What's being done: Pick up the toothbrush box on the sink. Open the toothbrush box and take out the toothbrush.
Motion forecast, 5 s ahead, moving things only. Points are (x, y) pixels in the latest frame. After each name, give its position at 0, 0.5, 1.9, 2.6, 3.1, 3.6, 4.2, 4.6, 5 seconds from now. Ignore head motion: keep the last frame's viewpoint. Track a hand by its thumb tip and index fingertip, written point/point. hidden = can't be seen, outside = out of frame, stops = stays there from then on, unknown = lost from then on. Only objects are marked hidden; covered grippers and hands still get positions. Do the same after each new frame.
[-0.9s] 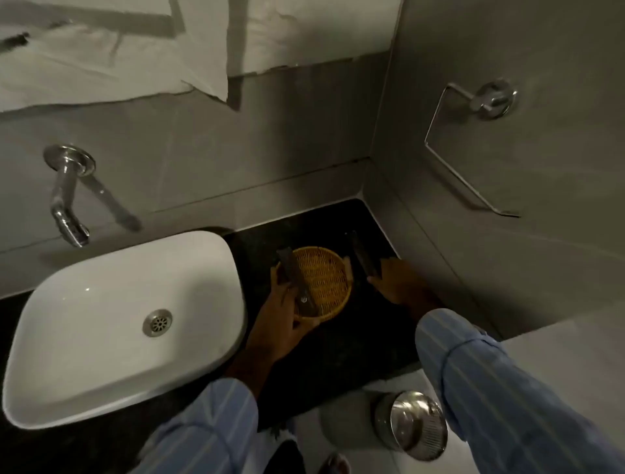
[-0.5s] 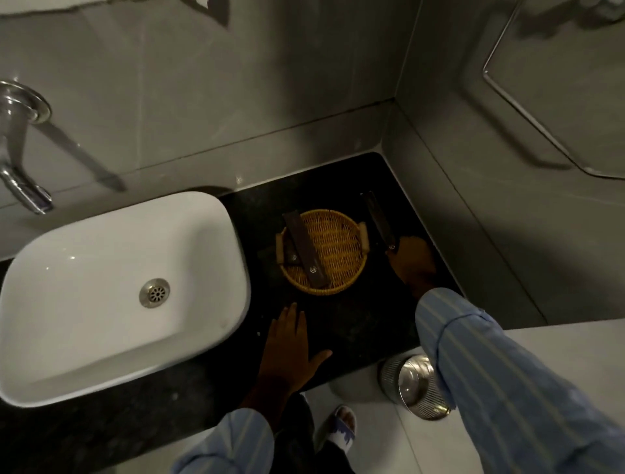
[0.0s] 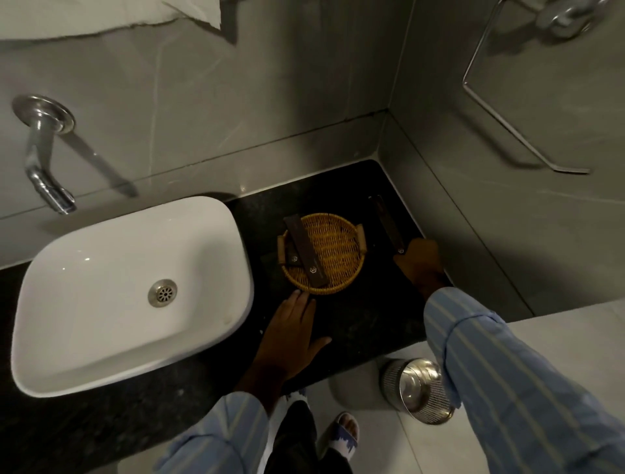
long dark brown toothbrush box: (390, 226) (388, 165) (393, 14) (398, 33) outside outside (390, 26) (410, 51) (425, 100)
white toothbrush: hidden hidden hidden hidden hidden hidden hidden (260, 86) (291, 173)
small toothpaste tube: hidden hidden hidden hidden hidden hidden (290, 97) (224, 103) (265, 165)
left hand: (330, 334)/(311, 298) (340, 204)/(310, 151) outside (289, 16)/(288, 2) (294, 63)/(307, 76) (327, 90)/(334, 76) (281, 104)/(286, 87) (210, 120)/(213, 112) (262, 172)/(265, 169)
right hand: (401, 256)/(407, 260) (409, 211)/(417, 210) (435, 105)/(444, 78) (393, 8)/(374, 36) outside outside outside (493, 25)/(500, 29) (480, 138)/(477, 139)

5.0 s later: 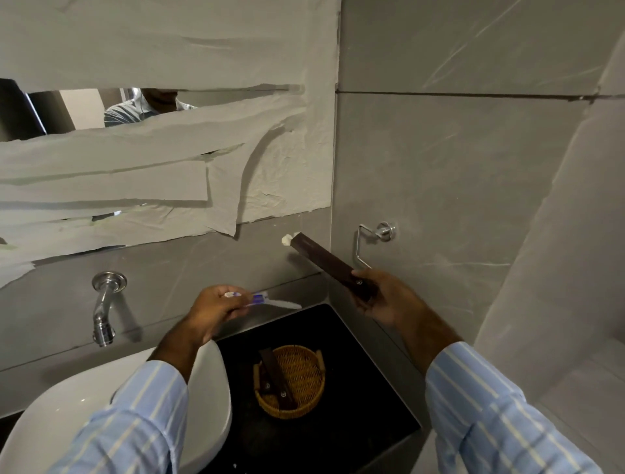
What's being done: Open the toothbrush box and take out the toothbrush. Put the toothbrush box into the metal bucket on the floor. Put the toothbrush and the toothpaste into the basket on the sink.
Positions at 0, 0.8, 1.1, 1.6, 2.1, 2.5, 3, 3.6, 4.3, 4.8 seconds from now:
long dark brown toothbrush box: (330, 265) (405, 389) (473, 468) outside outside outside outside hidden hidden hidden
white toothbrush: (269, 302) (392, 393) (438, 454) outside outside outside (388, 410) (319, 341) (305, 347) (307, 354)
small toothpaste tube: (255, 298) (390, 386) (435, 441) outside outside outside (384, 403) (299, 323) (287, 348) (290, 356)
left hand: (253, 302)/(254, 300) (387, 388)/(390, 383) (432, 437)/(430, 430) outside outside (428, 471)/(426, 463) (377, 398)/(380, 390) (293, 324)/(288, 314) (287, 346)/(285, 339) (290, 350)/(290, 344)
right hand: (351, 279)/(351, 280) (424, 438)/(420, 420) outside outside outside outside (392, 421)/(384, 401) (315, 339)/(317, 334) (302, 342)/(305, 345) (306, 349)/(307, 348)

